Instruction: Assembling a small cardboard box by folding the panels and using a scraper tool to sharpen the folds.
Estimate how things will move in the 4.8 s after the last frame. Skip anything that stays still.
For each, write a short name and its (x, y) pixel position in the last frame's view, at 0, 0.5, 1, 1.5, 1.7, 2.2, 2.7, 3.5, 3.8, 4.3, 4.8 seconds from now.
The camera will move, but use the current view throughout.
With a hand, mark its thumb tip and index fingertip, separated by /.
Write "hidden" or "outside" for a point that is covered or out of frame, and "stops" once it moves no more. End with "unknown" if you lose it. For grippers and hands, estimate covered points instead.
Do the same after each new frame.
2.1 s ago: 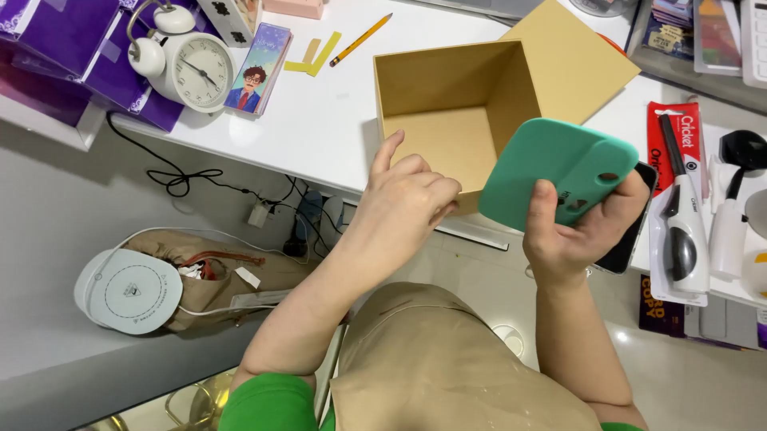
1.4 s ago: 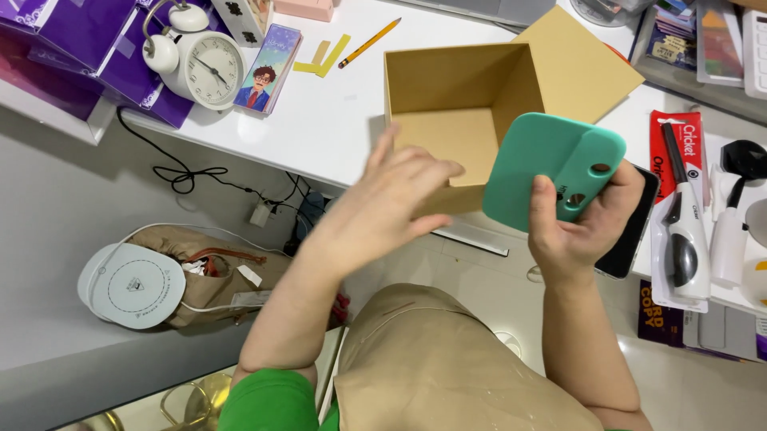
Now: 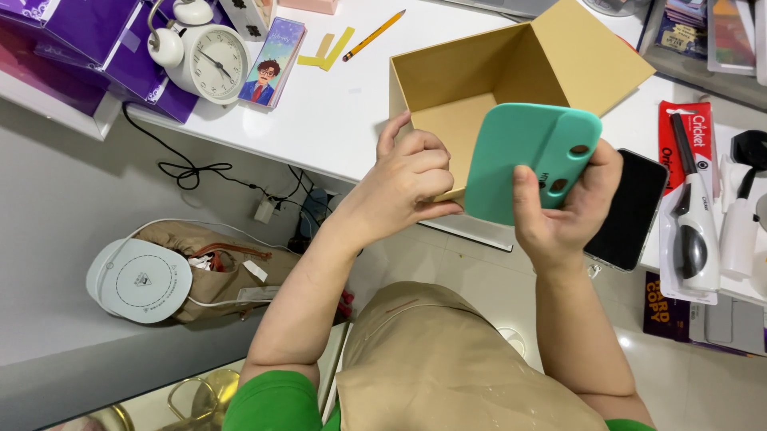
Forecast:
tan open cardboard box: (482, 110) (481, 111) (481, 108) (481, 107) (481, 107) (485, 104) (483, 117) (467, 124) (471, 118) stops
teal plastic scraper: (531, 163) (555, 165) (528, 170) (531, 167) (521, 170) (512, 162) (559, 181) (583, 187) (596, 179) (571, 157) (535, 165)
left hand: (465, 210)/(433, 195) (467, 188)/(450, 200) (468, 212)/(436, 199) (461, 214)/(441, 198) (459, 211)/(438, 203) (458, 213)/(440, 197) (457, 204)/(449, 179) (492, 189)/(496, 196) (437, 204)/(441, 157) (451, 195)/(442, 191) (457, 195)/(449, 191)
right hand: (520, 166)/(569, 143) (551, 173)/(600, 147) (523, 176)/(569, 150) (527, 177)/(576, 151) (517, 177)/(567, 148) (508, 168)/(550, 136) (560, 188)/(608, 156) (570, 200)/(637, 179) (586, 189)/(645, 172) (563, 164)/(619, 141) (525, 177)/(583, 154)

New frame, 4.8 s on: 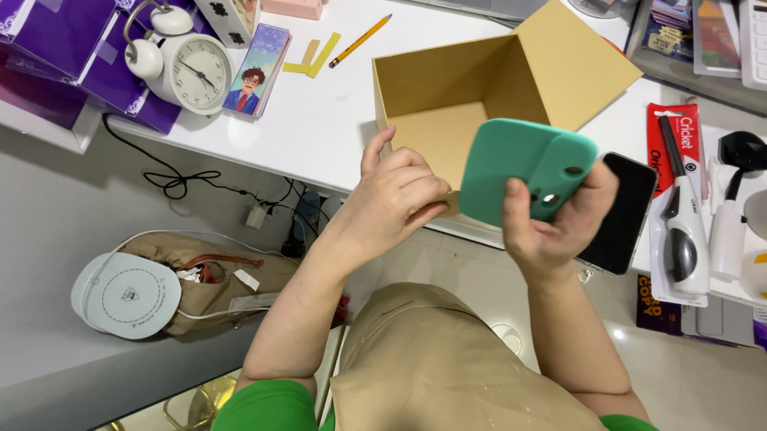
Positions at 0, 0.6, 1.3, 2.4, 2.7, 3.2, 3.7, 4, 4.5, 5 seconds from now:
tan open cardboard box: (460, 122) (466, 124) (478, 116) (462, 116) (464, 114) (459, 113) (456, 114) (462, 118) stops
teal plastic scraper: (526, 172) (534, 172) (495, 180) (633, 122) (625, 123) (592, 127) (497, 165) (662, 121) (633, 144) (606, 148)
left hand: (448, 203)/(440, 199) (429, 229)/(415, 189) (431, 216)/(417, 188) (429, 189)/(420, 220) (483, 200)/(472, 192) (484, 200)/(480, 184) (473, 202)/(468, 213) (483, 205)/(484, 204) (500, 202)/(490, 208) (503, 207)/(514, 189)
right hand: (516, 185)/(574, 161) (528, 182)/(581, 158) (486, 192)/(539, 161) (632, 120)/(684, 52) (620, 120)/(639, 49) (576, 122)/(569, 59) (482, 157)/(462, 98) (624, 155)/outside (584, 154)/(722, 121) (564, 164)/(693, 110)

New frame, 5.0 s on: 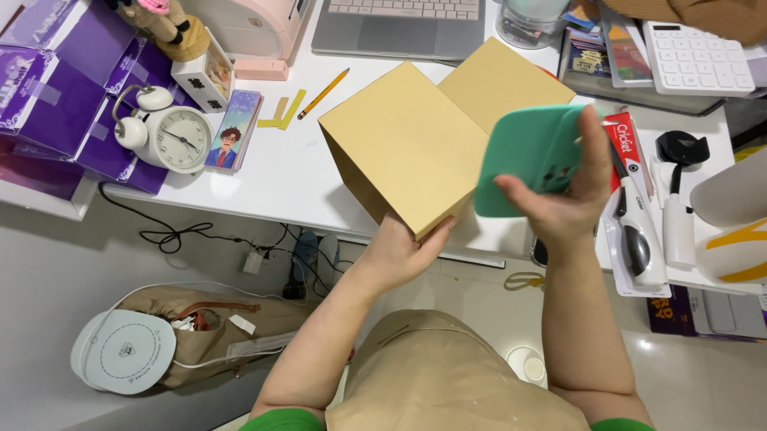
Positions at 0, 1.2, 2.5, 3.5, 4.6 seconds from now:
tan open cardboard box: (405, 153) (419, 150) (389, 154) (389, 154) (397, 153)
teal plastic scraper: (532, 159) (640, 161) (496, 153) (461, 191) (444, 200)
left hand: (451, 222)/(459, 206) (435, 241)/(409, 252) (431, 224)/(431, 223) (425, 230)/(423, 225) (419, 247)/(422, 246)
right hand: (503, 178)/(591, 119) (609, 187)/(730, 113) (481, 173)/(496, 81) (450, 207)/(490, 150) (434, 217)/(468, 149)

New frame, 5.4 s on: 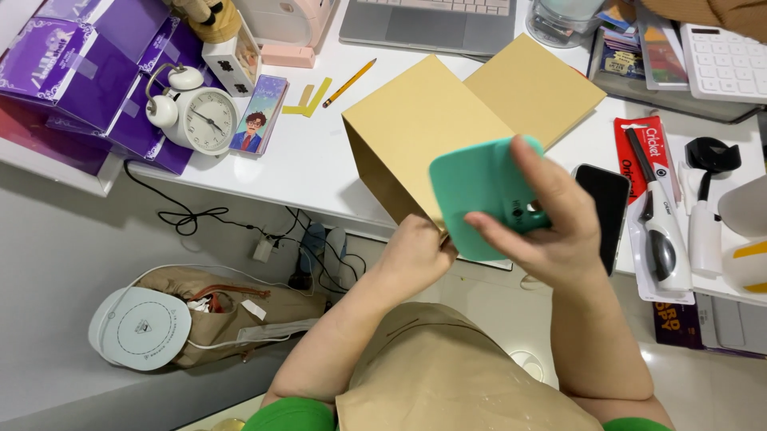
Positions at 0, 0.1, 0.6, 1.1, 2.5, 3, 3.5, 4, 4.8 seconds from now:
teal plastic scraper: (487, 198) (492, 198) (612, 104) (542, 122) (579, 164) (562, 157) (592, 153) (519, 173) (530, 181)
left hand: (451, 242)/(457, 248) (450, 243)/(459, 243) (467, 224)/(469, 212) (466, 221)/(463, 223) (454, 236)/(420, 187) (463, 218)/(465, 197) (457, 218)/(455, 204) (460, 220)/(470, 213) (465, 226)/(474, 220)
right hand: (475, 216)/(522, 146) (478, 215)/(525, 148) (595, 121)/(639, 12) (520, 133)/(509, 54) (554, 178)/(629, 101) (533, 171)/(621, 116) (562, 162)/(677, 101) (495, 190)/(584, 115) (506, 196)/(594, 122)

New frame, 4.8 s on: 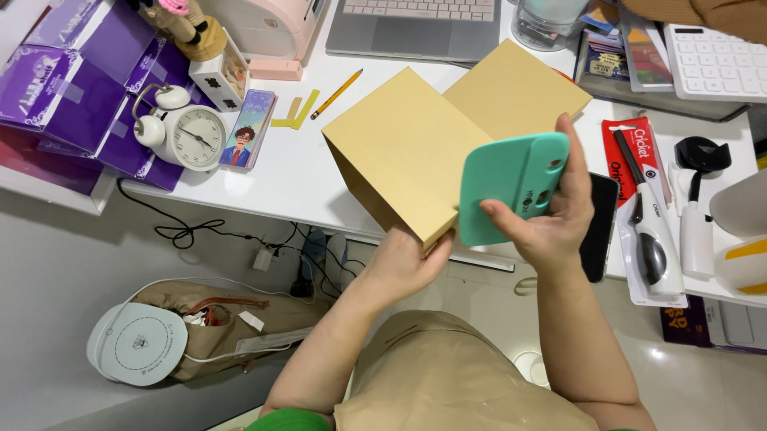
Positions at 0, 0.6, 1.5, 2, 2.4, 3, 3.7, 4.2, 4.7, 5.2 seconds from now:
tan open cardboard box: (407, 158) (411, 156) (429, 159) (423, 161) (425, 164) (425, 162) (425, 176) (423, 169) (422, 164) (427, 161)
teal plastic scraper: (512, 188) (491, 195) (577, 132) (501, 166) (487, 174) (615, 142) (553, 158) (549, 167) (528, 182) (500, 189)
left hand: (450, 235)/(459, 228) (444, 246)/(455, 242) (463, 231)/(453, 243) (442, 230)/(424, 265) (434, 234)/(414, 270) (442, 252)/(422, 257) (433, 240)/(414, 186) (445, 238)/(448, 227) (443, 239)/(446, 225) (447, 239)/(457, 230)
right hand: (489, 203)/(572, 127) (468, 213)/(546, 136) (564, 131)/(570, 46) (480, 172)/(465, 111) (466, 178)/(450, 121) (605, 147)/(656, 60) (537, 178)/(550, 91) (523, 190)/(563, 115) (503, 205)/(546, 134) (481, 210)/(512, 138)

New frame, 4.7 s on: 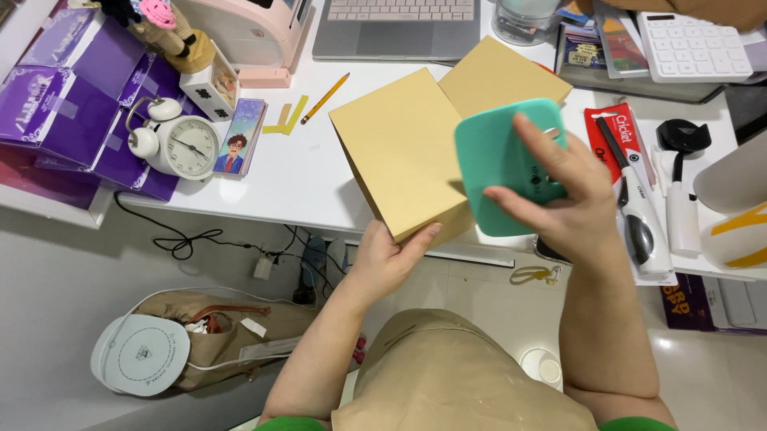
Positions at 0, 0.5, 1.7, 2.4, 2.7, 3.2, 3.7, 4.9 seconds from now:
tan open cardboard box: (410, 158) (414, 154) (422, 150) (425, 152) (426, 151) (419, 148) (426, 147) (407, 155)
teal plastic scraper: (512, 168) (485, 176) (445, 198) (581, 155) (546, 135) (564, 143) (555, 170) (557, 155)
left hand: (434, 229)/(437, 216) (438, 229)/(447, 220) (435, 236)/(429, 249) (421, 224)/(401, 253) (412, 223)/(400, 253) (405, 213)/(394, 242) (399, 212)/(407, 227) (387, 218)/(385, 196)
right hand: (490, 192)/(525, 120) (468, 198)/(493, 126) (435, 223)/(444, 163) (549, 177)/(613, 103) (527, 160)/(555, 84) (530, 159)/(589, 115) (519, 182)/(580, 152) (538, 165)/(607, 113)

